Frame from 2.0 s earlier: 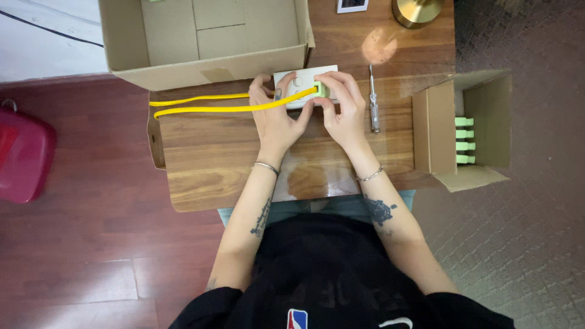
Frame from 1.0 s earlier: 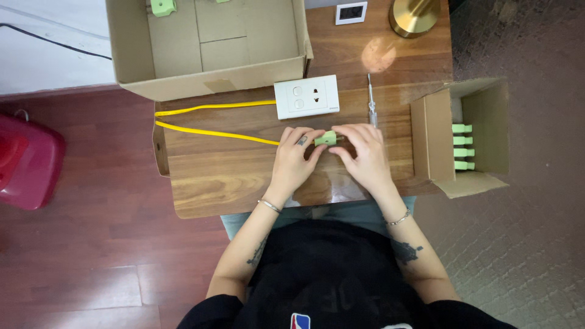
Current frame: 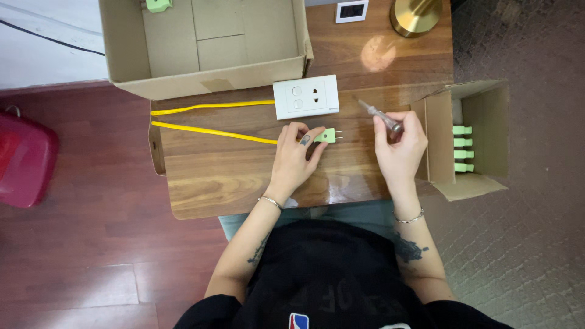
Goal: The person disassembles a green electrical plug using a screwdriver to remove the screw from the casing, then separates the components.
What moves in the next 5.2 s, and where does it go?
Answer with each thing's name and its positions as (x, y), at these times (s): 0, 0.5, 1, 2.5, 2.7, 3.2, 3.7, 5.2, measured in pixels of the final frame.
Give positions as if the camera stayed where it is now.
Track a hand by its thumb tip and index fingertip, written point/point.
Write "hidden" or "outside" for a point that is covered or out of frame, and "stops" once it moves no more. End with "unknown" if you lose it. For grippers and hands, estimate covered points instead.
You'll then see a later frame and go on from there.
clear-handled screwdriver: (378, 114) (350, 122) (338, 122) (335, 128) stops
right hand: (377, 119)/(388, 119) (343, 120)/(350, 116) (331, 121)/(336, 115) (323, 133)/(332, 123) (330, 130)/(326, 126) (318, 143)/(324, 130) (322, 139)/(325, 118) (322, 139)/(333, 122)

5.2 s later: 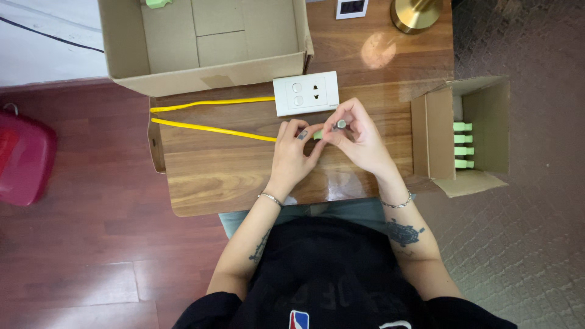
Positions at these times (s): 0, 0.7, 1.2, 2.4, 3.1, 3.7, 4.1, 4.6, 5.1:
clear-handled screwdriver: (337, 126) (335, 125) (332, 124) (333, 121) (377, 109) (373, 97) stops
left hand: (324, 141)/(323, 128) (324, 140)/(322, 127) (325, 141)/(322, 128) (326, 140)/(323, 127) (323, 143)/(320, 127) (323, 142)/(320, 127) (324, 143)/(322, 129) (321, 153)/(322, 138) (309, 149)/(309, 147)
right hand: (323, 135)/(334, 118) (323, 135)/(326, 115) (328, 129)/(321, 121) (332, 124)/(329, 114) (375, 109)/(384, 112) (373, 111)/(378, 110) (349, 128)/(345, 124) (326, 151)/(329, 134) (327, 151)/(328, 135)

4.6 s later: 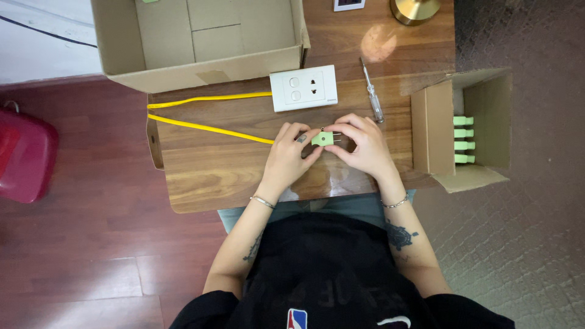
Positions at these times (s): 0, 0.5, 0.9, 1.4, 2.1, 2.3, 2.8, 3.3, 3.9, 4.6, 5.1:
green plug cover: (323, 139) (322, 138) (323, 137) (333, 120) (329, 124) (329, 122) (333, 117) stops
left hand: (319, 149)/(319, 134) (306, 144)/(307, 142) stops
right hand: (323, 147)/(326, 129) (324, 147)/(325, 131) (326, 144)/(327, 127) (340, 123)/(335, 113) (338, 125)/(330, 121) (339, 125)/(330, 121) (342, 123)/(337, 117) (339, 134)/(336, 134) (338, 136)/(336, 135) (345, 129)/(344, 128) (338, 141)/(338, 139)

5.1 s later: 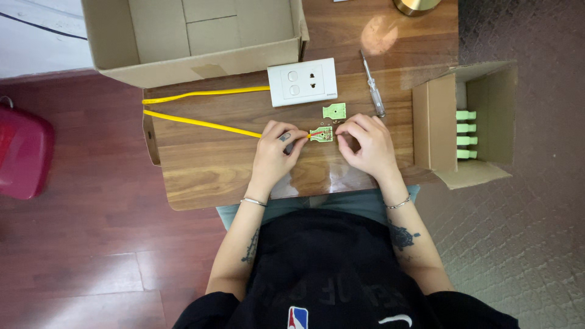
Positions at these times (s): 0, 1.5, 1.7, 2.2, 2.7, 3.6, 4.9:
left hand: (306, 139)/(306, 137) (306, 139)/(306, 137) (304, 139)/(306, 137) (293, 143)/(303, 140) (292, 141)/(302, 140) (289, 133)/(297, 133) (293, 122)/(299, 120)

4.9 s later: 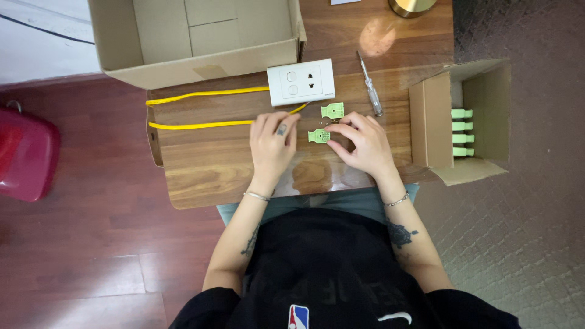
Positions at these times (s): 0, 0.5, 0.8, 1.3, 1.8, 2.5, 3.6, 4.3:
metal plug prong: (334, 121) (334, 121) (334, 121) (334, 121) (334, 121) (338, 120) (331, 132) (329, 132)
metal plug prong: hidden (337, 125) (338, 125) (336, 126) (330, 137) stops
left hand: (291, 121)/(297, 119) (319, 143)/(321, 128) stops
right hand: (328, 141)/(328, 129) (343, 129)/(342, 126) (344, 126)/(344, 126) (342, 128)/(344, 128) (334, 138)/(335, 137) (345, 124)/(346, 124) (338, 132)/(339, 132) (330, 138)/(330, 131)

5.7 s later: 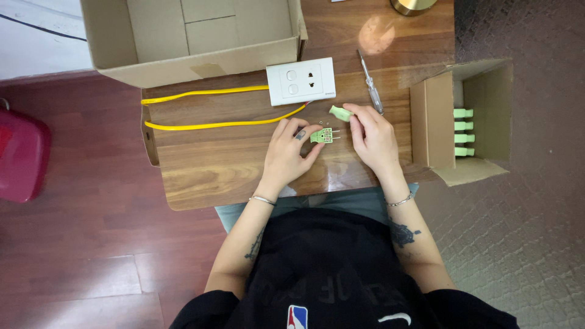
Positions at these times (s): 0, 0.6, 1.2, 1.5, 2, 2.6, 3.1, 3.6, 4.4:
green plug cover: (340, 113) (342, 112) (343, 115) (326, 134) (322, 135) (322, 139) (324, 139) hidden hidden
left hand: (321, 144)/(322, 128) (321, 143)/(322, 128) (320, 145)/(320, 122) (318, 146)/(319, 121) (318, 146)/(319, 123) (320, 144)/(319, 128) (318, 141)/(319, 135) (315, 142)/(318, 134) (320, 124)/(319, 125)
right hand: (352, 116)/(343, 108) (347, 118)/(350, 103) (344, 123)/(350, 107) (328, 143)/(328, 125) (326, 144)/(325, 127) (326, 145)/(324, 130) (331, 141)/(330, 133) stops

